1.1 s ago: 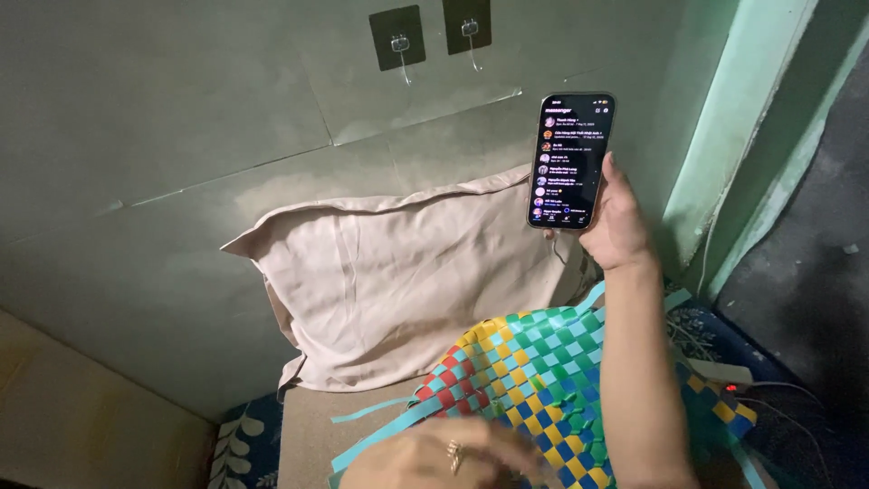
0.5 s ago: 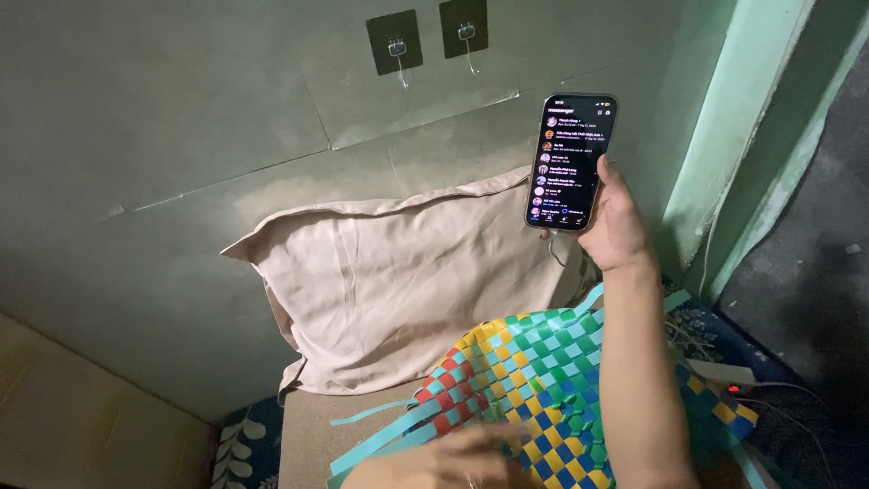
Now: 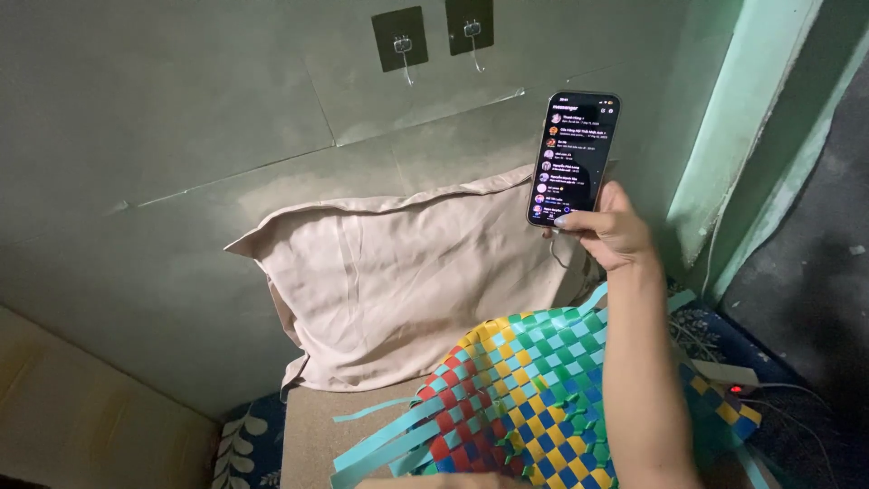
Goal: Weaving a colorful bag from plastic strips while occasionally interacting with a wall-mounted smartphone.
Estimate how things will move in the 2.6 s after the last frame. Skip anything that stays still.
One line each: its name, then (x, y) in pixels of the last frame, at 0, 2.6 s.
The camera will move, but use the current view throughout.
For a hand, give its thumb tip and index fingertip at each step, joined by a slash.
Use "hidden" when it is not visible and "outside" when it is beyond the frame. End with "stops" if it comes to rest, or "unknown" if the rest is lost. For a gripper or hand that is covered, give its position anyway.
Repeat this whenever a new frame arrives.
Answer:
right hand: (556, 222)/(551, 180) (600, 144)/(557, 155)

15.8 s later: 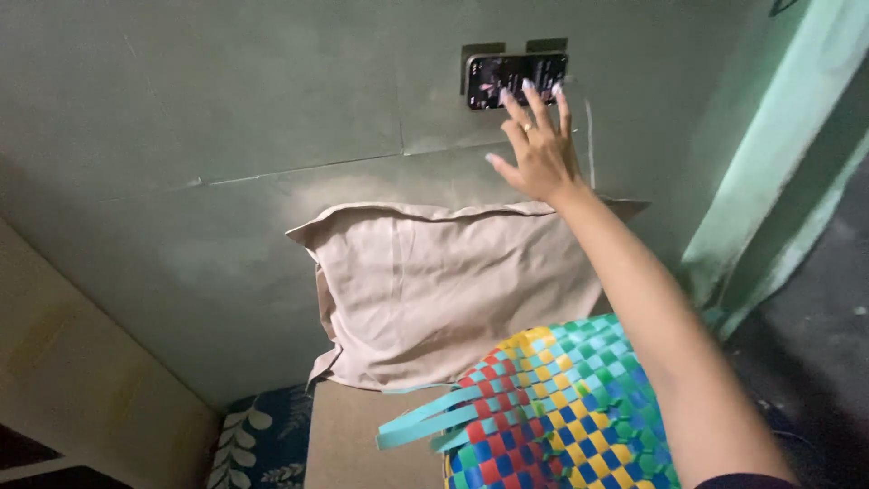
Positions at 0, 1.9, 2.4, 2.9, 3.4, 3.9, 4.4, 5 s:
black smartphone: (516, 80) (538, 130) stops
multicolored woven plastic bag: (577, 414) (577, 414) (577, 414) (577, 414) (577, 414) (598, 434) (602, 438) (596, 421)
right hand: (489, 157)/(507, 132) (719, 456)/(734, 444) outside outside outside/(679, 487) outside/(565, 430) (435, 422)/(450, 406) (458, 432)/(453, 427)

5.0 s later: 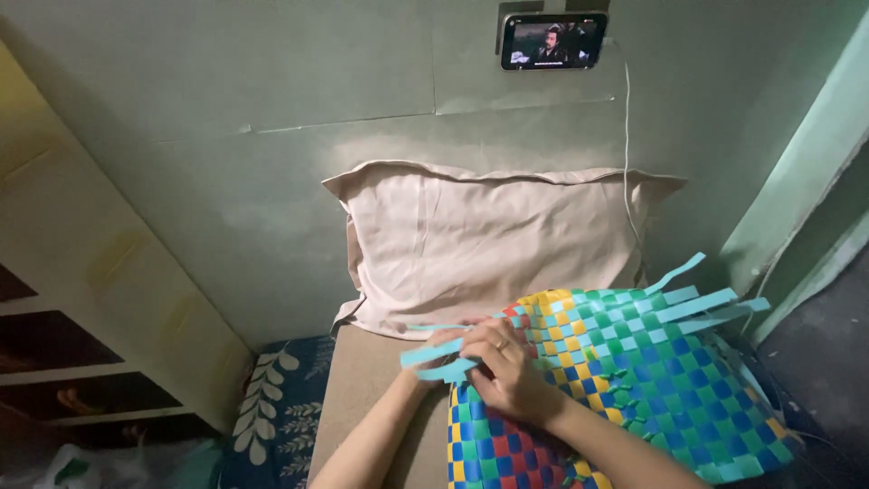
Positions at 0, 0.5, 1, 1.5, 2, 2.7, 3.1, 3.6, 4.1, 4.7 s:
left hand: (467, 352)/(483, 328) (442, 302)/(458, 288) (448, 335)/(451, 336) (448, 357)/(451, 354) (443, 357)/(449, 353) (442, 356)/(446, 357) (437, 355)/(442, 353) (442, 359)/(444, 353) (444, 359)/(442, 360) (423, 359)/(409, 359)
right hand: (460, 362)/(456, 356) (474, 352)/(474, 345) (490, 333)/(504, 349) (476, 335)/(494, 350) (479, 345)/(496, 357) (460, 346)/(475, 360) (465, 343)/(480, 354) (456, 347)/(468, 354) (473, 333)/(457, 328) (463, 340)/(453, 330)

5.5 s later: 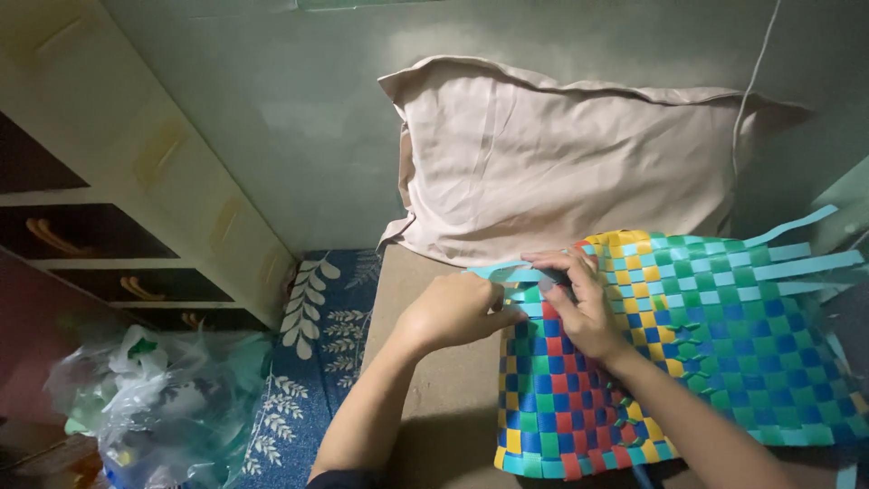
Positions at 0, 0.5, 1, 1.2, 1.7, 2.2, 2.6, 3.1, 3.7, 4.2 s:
multicolored woven plastic bag: (665, 353) (665, 347) (650, 339) (643, 333) (641, 331) (650, 335) (658, 341) (668, 344) (658, 341) (661, 341)
left hand: (522, 318)/(494, 314) (515, 310)/(510, 311) (504, 313)/(509, 307) (502, 320)/(508, 307) (503, 326)/(507, 303) (507, 327)/(506, 303) (508, 327)/(519, 280) (503, 326)/(503, 292) (503, 328)/(500, 297) (504, 327)/(494, 297)
right hand: (540, 281)/(531, 265) (524, 311)/(527, 302) (516, 304)/(533, 313) (514, 303)/(532, 314) (515, 300)/(529, 304) (524, 293)/(523, 281) (528, 296)/(518, 269) (522, 309)/(526, 299) (529, 313)/(528, 309) (519, 321)/(530, 307)

